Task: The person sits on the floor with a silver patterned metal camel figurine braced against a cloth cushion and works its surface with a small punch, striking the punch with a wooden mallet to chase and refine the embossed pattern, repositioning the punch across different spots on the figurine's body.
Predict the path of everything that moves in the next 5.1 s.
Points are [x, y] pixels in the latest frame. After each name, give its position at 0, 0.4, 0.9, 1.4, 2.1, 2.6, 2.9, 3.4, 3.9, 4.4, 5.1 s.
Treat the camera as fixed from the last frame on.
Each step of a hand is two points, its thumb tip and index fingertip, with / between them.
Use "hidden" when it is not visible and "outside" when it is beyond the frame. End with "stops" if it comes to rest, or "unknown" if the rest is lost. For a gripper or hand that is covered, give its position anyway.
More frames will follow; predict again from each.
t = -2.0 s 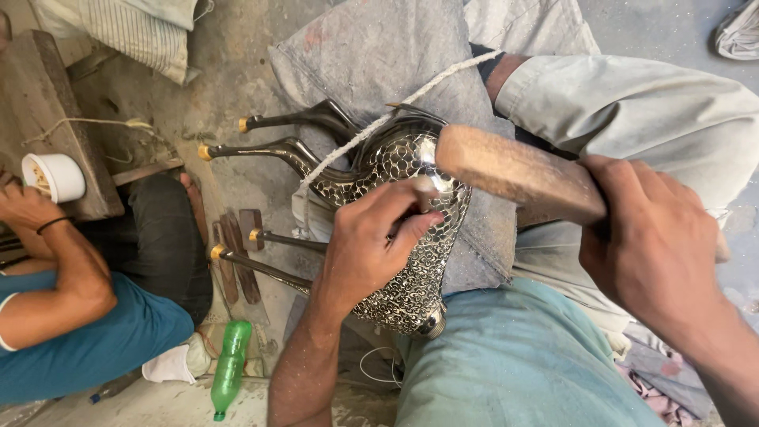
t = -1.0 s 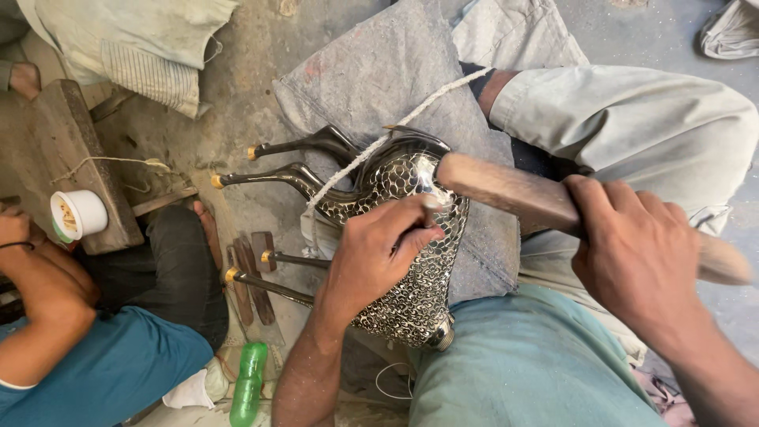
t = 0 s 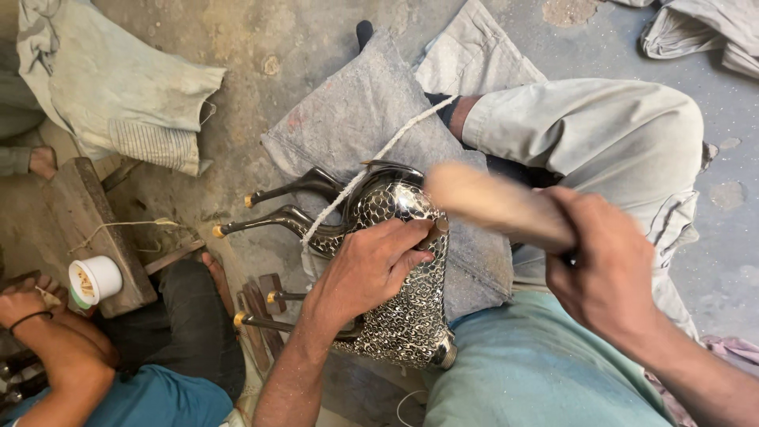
wooden mallet stick: [540, 222] [549, 221] [548, 233] [552, 221] [579, 163] [554, 222] [576, 205] [561, 217] [603, 209] [584, 242] [634, 217]
small wooden-handled punch: [434, 231] [434, 233] [437, 234] [439, 235] [417, 226] [429, 231] [436, 228] [439, 228] [440, 228] [440, 232] [442, 219]
left hand: [427, 255]/[430, 227] [424, 255]/[432, 227] [428, 256]/[436, 230] [427, 257]/[436, 226] [426, 250]/[416, 219] [430, 252]/[430, 219] [430, 251]/[435, 216] [430, 250]/[436, 216] [428, 252]/[435, 218] [435, 249]/[442, 222] [438, 244]/[440, 207]
right hand: [550, 241]/[557, 187] [552, 251]/[560, 200] [559, 254]/[557, 196] [567, 251]/[553, 198] [559, 210]/[552, 170] [568, 244]/[550, 194] [570, 244]/[562, 199] [562, 247]/[569, 193] [562, 248]/[577, 201] [587, 266]/[594, 209] [584, 247]/[596, 197]

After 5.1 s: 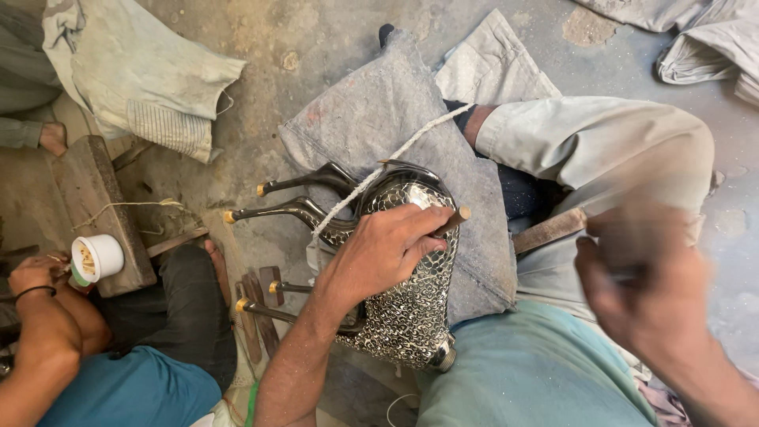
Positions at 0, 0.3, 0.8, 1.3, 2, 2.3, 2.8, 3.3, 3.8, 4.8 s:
wooden mallet stick: [640, 231] [590, 244] [616, 227] [570, 213] [545, 192] [524, 219] [544, 209] [571, 213] [536, 184] [510, 208]
small wooden-handled punch: [452, 221] [407, 229] [424, 237] [444, 233] [439, 235] [441, 234] [446, 234] [446, 232] [389, 265] hidden
left hand: [446, 244]/[451, 208] [419, 246]/[413, 220] [435, 260]/[426, 236] [443, 261]/[441, 224] [434, 262]/[434, 233] [437, 265]/[437, 236] [436, 261]/[437, 232] [441, 260]/[442, 229] [418, 260]/[399, 255] [415, 264]/[405, 264]
right hand: [589, 258]/[605, 209] [599, 273]/[603, 224] [615, 258]/[628, 208] [568, 235]/[560, 181] [531, 237]/[536, 174] [539, 238]/[527, 180] [541, 237]/[543, 190] [579, 235]/[557, 188] [538, 189]/[514, 161] [442, 228]/[416, 194]

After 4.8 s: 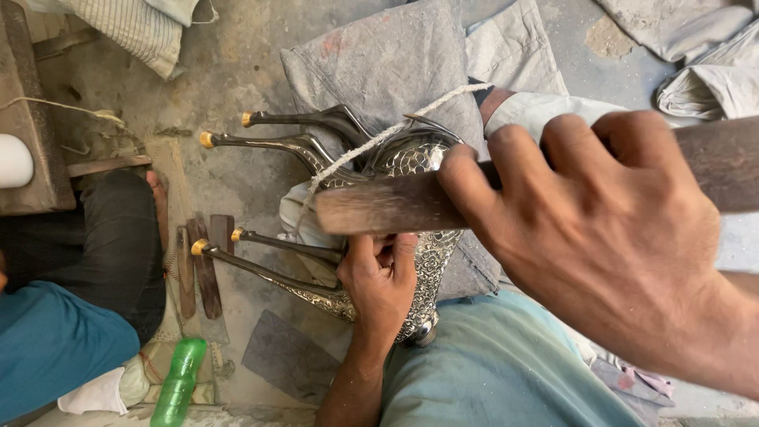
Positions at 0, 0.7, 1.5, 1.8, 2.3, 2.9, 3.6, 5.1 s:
wooden mallet stick: [569, 180] [539, 192] [599, 230] [582, 222] [606, 219] [548, 193] [570, 177] [540, 170]
small wooden-handled punch: hidden hidden [323, 243] [367, 214] [421, 202] hidden hidden [405, 195]
left hand: [403, 234]/[391, 233] [410, 239]/[403, 237] [355, 247]/[325, 231] [389, 224]/[367, 194] [441, 200]/[432, 185] [401, 227]/[408, 210] [423, 228]/[433, 209] [429, 200]/[412, 187]
right hand: [479, 191]/[466, 147] [494, 207]/[471, 170] [572, 243]/[601, 215] [562, 242]/[586, 216] [566, 245]/[598, 197] [572, 221]/[573, 158] [570, 170]/[568, 143] [553, 188]/[553, 152]

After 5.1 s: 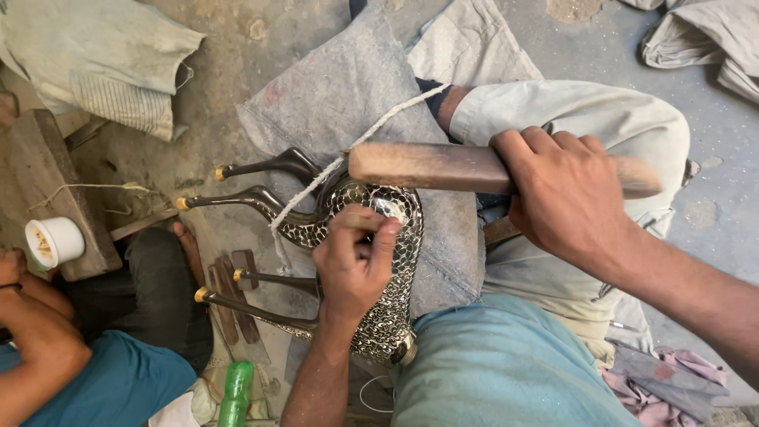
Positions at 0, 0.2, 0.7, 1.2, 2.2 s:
wooden mallet stick: [504, 171] [509, 163] [528, 199] [513, 193] [515, 138]
left hand: [393, 223]/[372, 215] [402, 228]/[383, 223] [405, 242]/[395, 230] [400, 242]/[403, 232] [397, 227]/[379, 225]
right hand: [522, 187]/[513, 151] [524, 166]/[513, 143] [533, 189]/[510, 159] [539, 201]/[517, 157] [556, 168]/[478, 101]

